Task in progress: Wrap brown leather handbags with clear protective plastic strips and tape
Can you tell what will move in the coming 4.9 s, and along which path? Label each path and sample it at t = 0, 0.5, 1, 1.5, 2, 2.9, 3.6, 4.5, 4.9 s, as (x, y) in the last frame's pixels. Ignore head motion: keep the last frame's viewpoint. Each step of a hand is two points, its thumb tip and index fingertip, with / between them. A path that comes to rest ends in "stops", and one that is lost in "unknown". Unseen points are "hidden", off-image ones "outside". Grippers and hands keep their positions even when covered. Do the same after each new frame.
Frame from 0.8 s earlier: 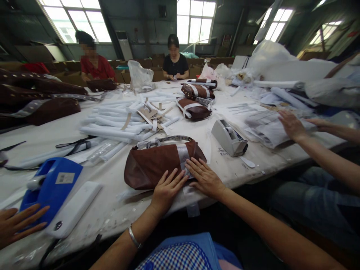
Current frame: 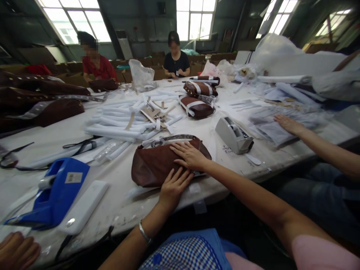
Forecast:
clear plastic strip: (190, 170) (189, 159) (191, 160) (189, 158) (188, 155) (189, 159) (190, 159) (189, 159) (186, 155)
left hand: (185, 183)/(194, 175) (183, 183)/(194, 174) (183, 182)/(194, 174) (183, 182)/(191, 177) (185, 181)/(191, 176) (177, 181)/(191, 170) (178, 181)/(191, 170) (181, 180)/(190, 171) (183, 180)/(189, 171)
right hand: (176, 161)/(170, 149) (208, 207)/(198, 202) (208, 192)/(198, 192) (192, 163)/(189, 164) (188, 162)/(191, 160) unknown

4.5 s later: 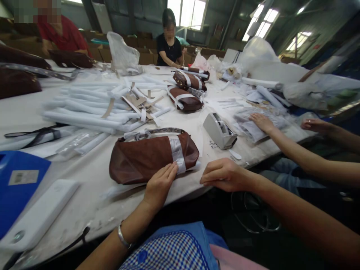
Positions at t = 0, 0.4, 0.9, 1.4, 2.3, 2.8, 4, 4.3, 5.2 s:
brown leather handbag: (153, 157) (150, 157) (152, 158) (152, 157) (155, 158) (145, 147) (137, 134) (126, 130) (127, 126)
clear plastic strip: (177, 154) (175, 150) (179, 163) (178, 166) (177, 155) (159, 137) (144, 117) (129, 111) (133, 110)
clear plastic strip: hidden hidden hidden hidden hidden (201, 146) (182, 188) (176, 182) (184, 179)
left hand: (168, 176)/(177, 166) (170, 175)/(177, 166) (170, 175)/(177, 167) (170, 175)/(177, 167) (132, 188)/(144, 174) (124, 182)/(126, 167) (116, 166)/(107, 151) (110, 162)/(95, 149) (107, 161)/(94, 146)
right hand: (208, 183)/(201, 186) (180, 164)/(183, 164) (176, 156)/(177, 149) (170, 150)/(164, 139) (172, 176)/(167, 183) (162, 170)/(159, 163) (173, 169)/(175, 155) (167, 161)/(167, 148) (179, 159)/(174, 151)

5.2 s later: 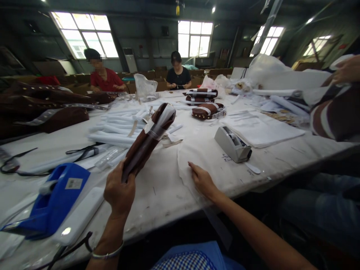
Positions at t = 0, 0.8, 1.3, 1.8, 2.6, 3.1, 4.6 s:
brown leather handbag: (147, 143) (180, 138) (184, 143) (198, 174) (193, 176) (190, 173) (190, 173)
clear plastic strip: (152, 130) (182, 126) (192, 132) (213, 173) (194, 174) stops
clear plastic strip: (197, 191) (175, 201) (174, 204) (173, 225) (178, 221) (186, 218) (175, 144)
left hand: (131, 171)/(124, 159) (152, 168)/(149, 157) (157, 170)/(157, 159) (166, 191)/(175, 185) (172, 193)/(179, 187) (177, 193)/(184, 185) (176, 192)/(184, 185)
right hand: (192, 171)/(187, 164) (186, 186)/(179, 179) (182, 186)/(178, 174) (191, 226)/(180, 216) (184, 157)/(187, 155) (173, 153)/(175, 152) (175, 140)/(175, 135)

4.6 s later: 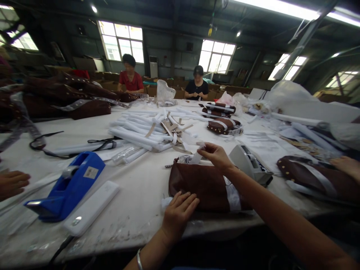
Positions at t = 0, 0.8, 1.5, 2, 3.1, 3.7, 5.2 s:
brown leather handbag: (207, 187) (208, 187) (210, 185) (210, 184) (209, 187) (209, 186) (215, 174)
clear plastic strip: (232, 195) (232, 195) (232, 195) (232, 195) (232, 195) (232, 195) (237, 174)
clear plastic strip: (198, 154) (208, 153) (198, 199) (197, 202) (196, 196) (197, 196) (199, 179)
left hand: (190, 205)/(199, 200) (192, 205)/(199, 200) (188, 204)/(193, 196) (189, 204)/(197, 198) (190, 204)/(197, 199) (192, 205)/(199, 200) (193, 184)/(200, 174)
right hand: (198, 151)/(197, 145) (201, 150)/(199, 147) (201, 210)/(193, 202) (204, 203)/(197, 195) (194, 171)/(191, 172) (184, 164)/(180, 165) (204, 229)/(197, 228)

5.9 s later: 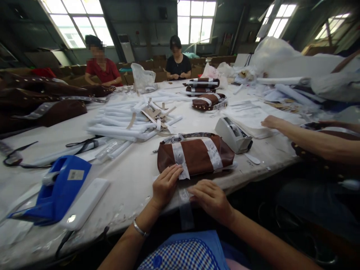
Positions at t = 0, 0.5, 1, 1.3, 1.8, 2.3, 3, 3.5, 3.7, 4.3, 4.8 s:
left hand: (177, 176)/(184, 169) (175, 176)/(182, 168) (173, 176)/(181, 169) (175, 176)/(181, 170) (177, 185)/(181, 170) (180, 180)/(182, 173) (177, 182)/(182, 172) (176, 179)/(183, 173) (177, 179)/(182, 173) (177, 179)/(182, 174) (176, 185)/(183, 178)
right hand: (192, 199)/(188, 192) (188, 182)/(180, 183) (186, 201)/(185, 199) (183, 182)/(183, 176) (184, 175)/(181, 172) (188, 176)/(184, 173) (187, 176)/(184, 173) (194, 208)/(186, 199) (192, 200)/(182, 199) (192, 207)/(183, 208) (189, 181)/(181, 181)

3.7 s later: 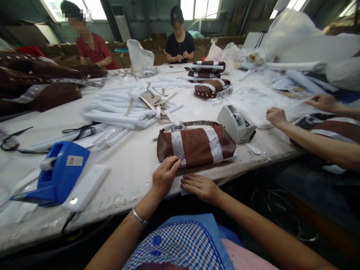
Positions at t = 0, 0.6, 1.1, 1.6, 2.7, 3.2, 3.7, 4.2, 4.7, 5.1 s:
brown leather handbag: (195, 147) (195, 146) (195, 146) (194, 145) (192, 146) (192, 147) (192, 147) (191, 147) (189, 146) (185, 148)
left hand: (176, 167)/(181, 161) (176, 166)/(182, 162) (175, 173)/(182, 166) (179, 170)/(177, 160) (176, 169)/(181, 159) (176, 168)/(181, 159) (177, 169)/(182, 159) (176, 166)/(177, 153) (175, 167)/(174, 151) (173, 168)/(170, 150)
right hand: (191, 187)/(181, 186) (190, 193)/(181, 194) (188, 169)/(180, 169) (178, 155)/(178, 155) (241, 119)/(242, 117) (253, 112)/(254, 115) (255, 133)/(255, 137) (268, 147)/(259, 145) (188, 165)/(191, 164) (180, 156)/(183, 155)

